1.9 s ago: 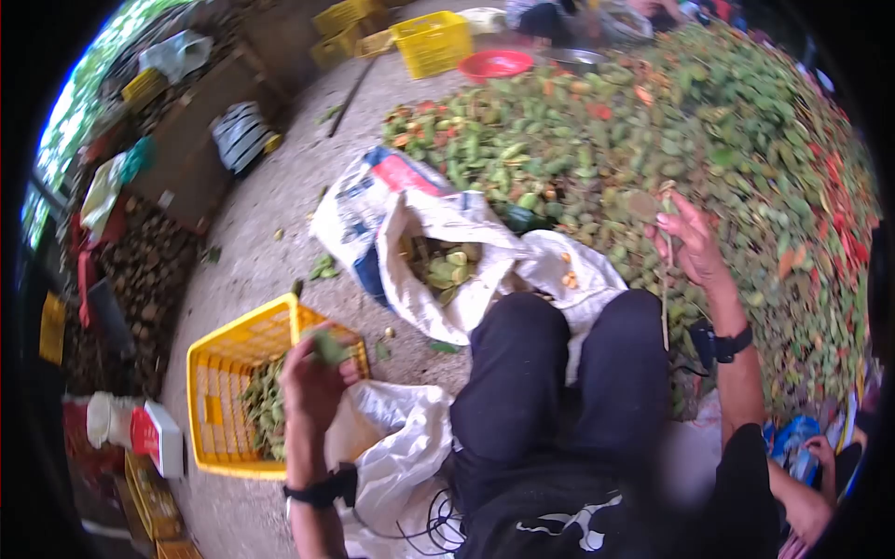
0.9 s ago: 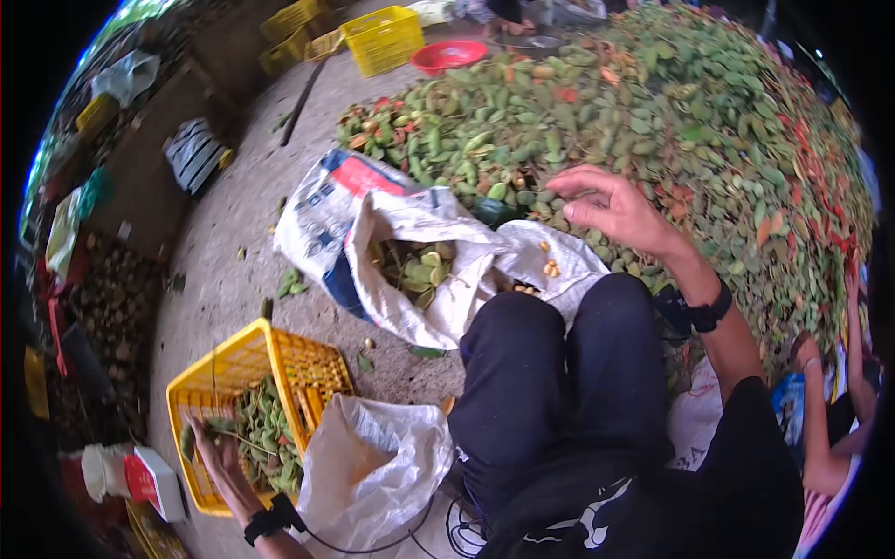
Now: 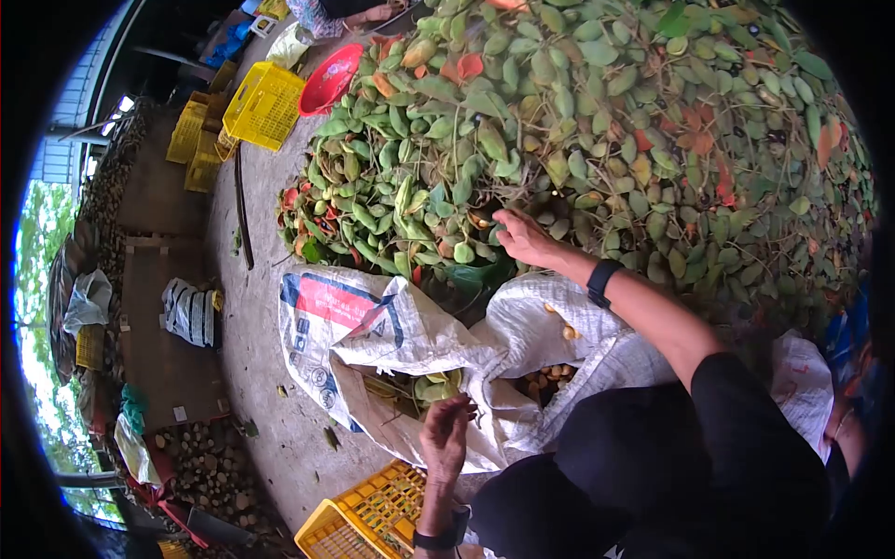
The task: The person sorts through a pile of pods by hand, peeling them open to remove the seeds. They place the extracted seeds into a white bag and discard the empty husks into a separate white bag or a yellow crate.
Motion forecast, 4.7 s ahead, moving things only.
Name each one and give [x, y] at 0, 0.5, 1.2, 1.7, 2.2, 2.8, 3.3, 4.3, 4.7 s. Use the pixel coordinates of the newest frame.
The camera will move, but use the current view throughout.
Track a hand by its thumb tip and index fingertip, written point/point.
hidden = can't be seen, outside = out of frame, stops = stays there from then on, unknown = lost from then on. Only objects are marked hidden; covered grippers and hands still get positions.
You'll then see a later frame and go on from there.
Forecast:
yellow-green pod with thin stem: [498, 233] [489, 283] [537, 403] [576, 367] [517, 415] [426, 398] hidden hidden hidden
brownish split pod: hidden hidden hidden hidden hidden hidden [588, 270] [544, 402] [531, 374]
left hand: [462, 411]/[463, 399] [476, 353]/[466, 324] [541, 429]/[536, 403] [555, 398]/[540, 373] [501, 436]/[498, 418] [431, 426]/[426, 413] [484, 396]/[479, 373] [557, 413]/[546, 388] [556, 416]/[546, 385]
right hand: [498, 232]/[497, 216] [490, 301]/[496, 287] [522, 387]/[516, 389] [578, 356]/[583, 358] [531, 417]/[522, 404] [591, 279]/[593, 271] [599, 272]/[577, 253] [546, 416]/[565, 422] [534, 388]/[533, 378]

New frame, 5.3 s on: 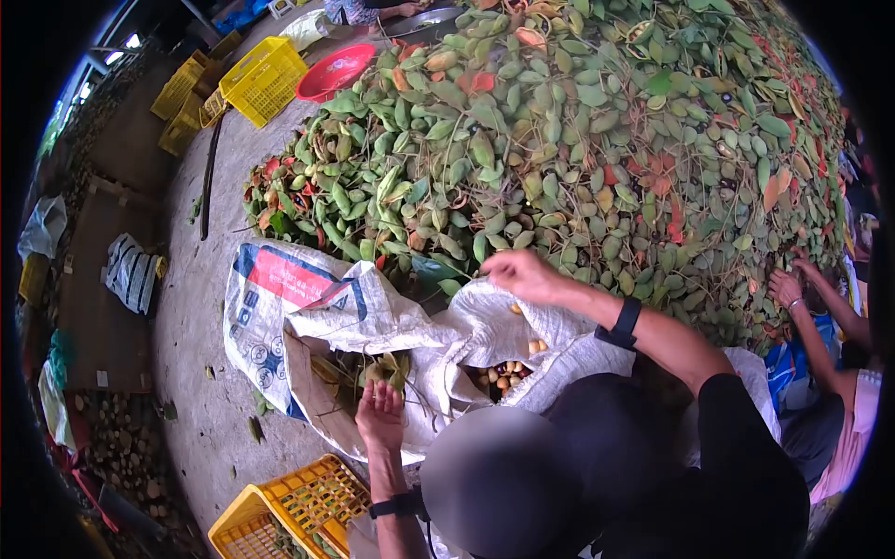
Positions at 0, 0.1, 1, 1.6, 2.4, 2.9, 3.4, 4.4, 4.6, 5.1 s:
pair of long green pods: hidden hidden [466, 299] outside hidden hidden hidden hidden hidden hidden
red pod husk: hidden hidden [531, 224] [531, 224] [536, 222] [539, 229] [415, 380] [417, 408] hidden hidden
left hand: [363, 391]/[370, 379] [382, 396]/[387, 386] [489, 295]/[493, 281] outside/[260, 547] [432, 403]/[444, 387] [475, 349]/[477, 339] [431, 377]/[426, 365] [429, 411]/[415, 394] [441, 383]/[431, 355] [681, 300]/[651, 255]
right hand: [490, 282]/[483, 266] [509, 208]/[507, 196] [542, 302]/[529, 282] [599, 299]/[596, 289] [549, 233]/[547, 218] [552, 218]/[542, 218] [573, 271]/[569, 258] [626, 248]/[631, 227] [640, 246]/[639, 223] [681, 303]/[654, 308]

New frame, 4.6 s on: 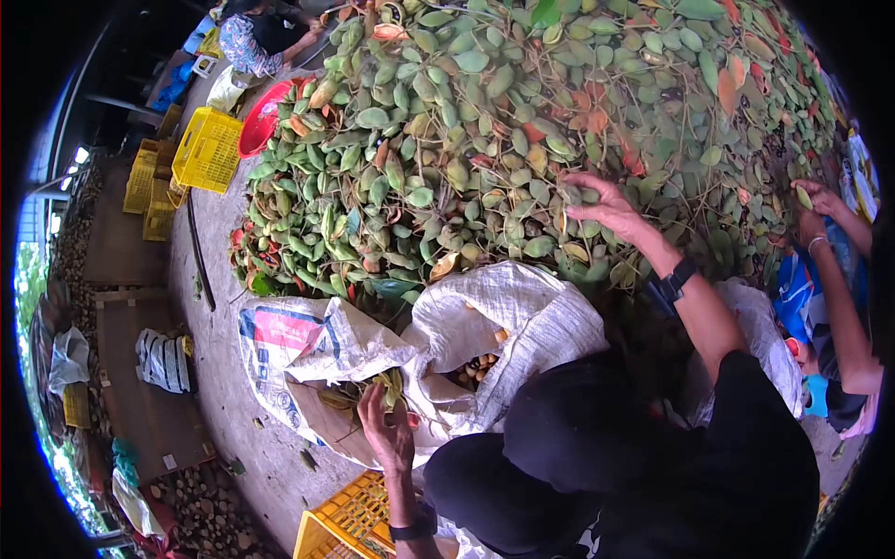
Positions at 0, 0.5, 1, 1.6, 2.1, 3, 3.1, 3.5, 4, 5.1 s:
cluster of split green pods: hidden [553, 316] [430, 392] [450, 394] [470, 351] [452, 368] [453, 367] [450, 355] [440, 341] [448, 267]
small green pod: hidden hidden hidden [480, 418] [501, 367] [495, 379] [497, 380] [485, 383] [451, 377] [434, 409]
left hand: [399, 404]/[382, 384] [506, 347]/[483, 286] [391, 401]/[411, 369] [464, 396]/[436, 377] [453, 378]/[450, 367] [427, 387]/[446, 376] [431, 387]/[450, 377] [450, 371]/[454, 362] [442, 390]/[448, 373] [441, 421]/[418, 414]
right hand: [569, 210]/[564, 183] [547, 325]/[533, 324] [430, 404]/[439, 369] [454, 405]/[472, 390] [472, 349]/[496, 342] [473, 375]/[456, 353] [473, 375]/[457, 356] [462, 379]/[450, 359] [444, 358]/[433, 347] [452, 273]/[467, 282]

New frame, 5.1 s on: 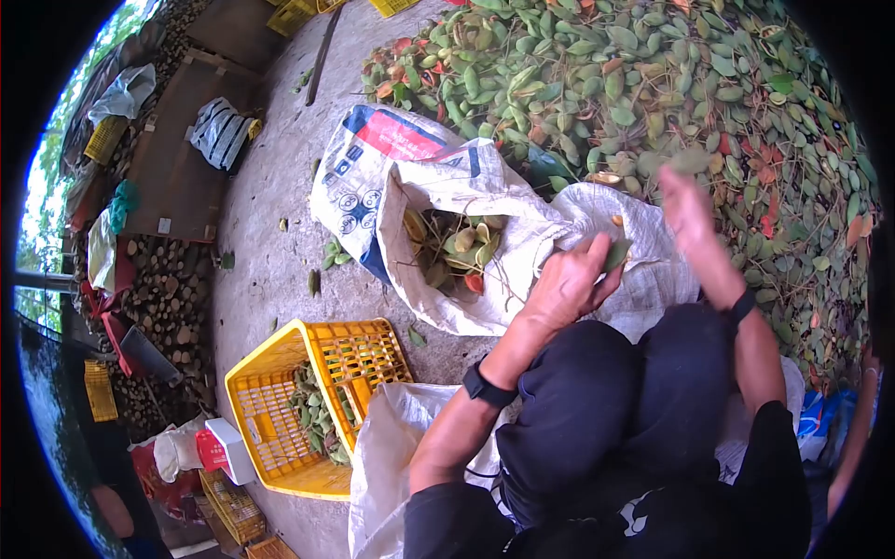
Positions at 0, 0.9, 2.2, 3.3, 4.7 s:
small green pod: [615, 254] [267, 439] hidden hidden hidden
yellow-brown pod: hidden hidden [688, 202] [561, 252] [454, 243]
left hand: [610, 271]/[594, 251] [275, 440]/[274, 438] [705, 214]/[692, 210] [571, 260]/[568, 251] [465, 250]/[465, 241]
right hand: [671, 169]/[675, 185] [707, 248]/[702, 246] [714, 215]/[690, 220] [571, 253]/[561, 252] [698, 178]/[696, 167]

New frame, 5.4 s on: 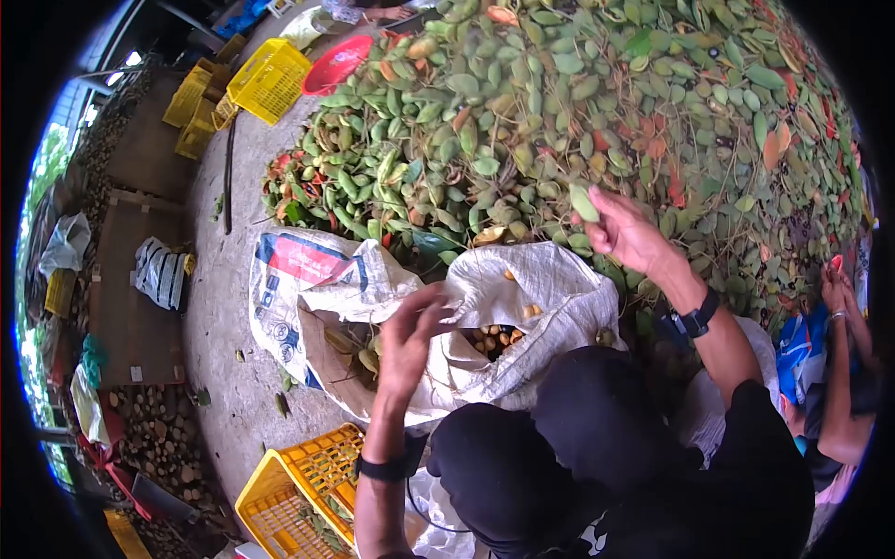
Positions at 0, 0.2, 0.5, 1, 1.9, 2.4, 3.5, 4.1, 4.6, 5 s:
pale green pod with stem: [583, 204] [537, 256] [494, 309] [457, 325] [482, 343] [469, 334] [476, 343] [490, 347] [414, 325] [382, 340]
left hand: [440, 306]/[439, 284] [514, 263]/[516, 248] [479, 294]/[486, 269] [433, 330]/[441, 313] [437, 345]/[445, 338] [476, 374]/[473, 361] [486, 344]/[474, 338] [487, 345]/[479, 335] [431, 358]/[434, 336] [355, 359]/[363, 360]
right hand: [598, 190]/[581, 200] [550, 247]/[544, 250] [495, 294]/[496, 286] [454, 337]/[452, 324] [489, 341]/[474, 325] [470, 351]/[465, 329] [472, 329]/[480, 327] [487, 334]/[492, 336] [415, 306]/[415, 308] [406, 352]/[388, 330]

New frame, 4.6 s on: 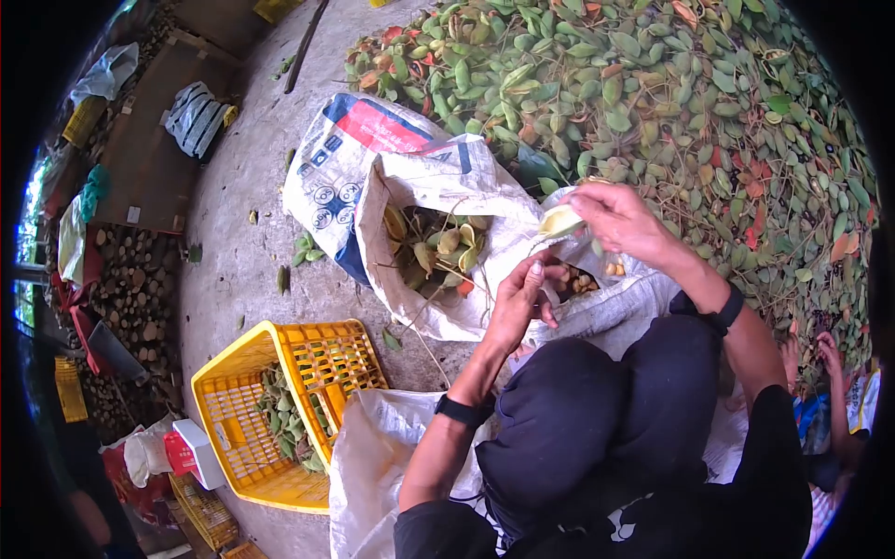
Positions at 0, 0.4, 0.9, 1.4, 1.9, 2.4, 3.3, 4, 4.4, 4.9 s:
pale green pod with stem: [561, 219] [502, 224] hidden hidden hidden hidden hidden hidden hidden hidden
olive-green pod: hidden hidden [650, 134] [667, 159] [604, 214] [582, 289] [423, 220] [435, 221] stops
light green pod sprig: hidden hidden hidden hidden hidden hidden hidden hidden [637, 178] [720, 212]
left hand: [544, 267]/[543, 248] [432, 241]/[440, 247] [468, 264]/[440, 241] [587, 203]/[585, 180] [634, 236]/[619, 193] [575, 291]/[583, 285] [439, 228]/[423, 218] [569, 331]/[576, 321] [570, 256]/[571, 248] [714, 230]/[698, 183]
right hand: [578, 199]/[566, 203] [526, 249]/[510, 217] [666, 149]/[661, 122] [692, 155]/[673, 146] [642, 220]/[617, 209] [590, 311]/[587, 289] [608, 314]/[602, 277] [652, 190]/[648, 180] [632, 186]/[635, 172] [731, 173]/[726, 191]

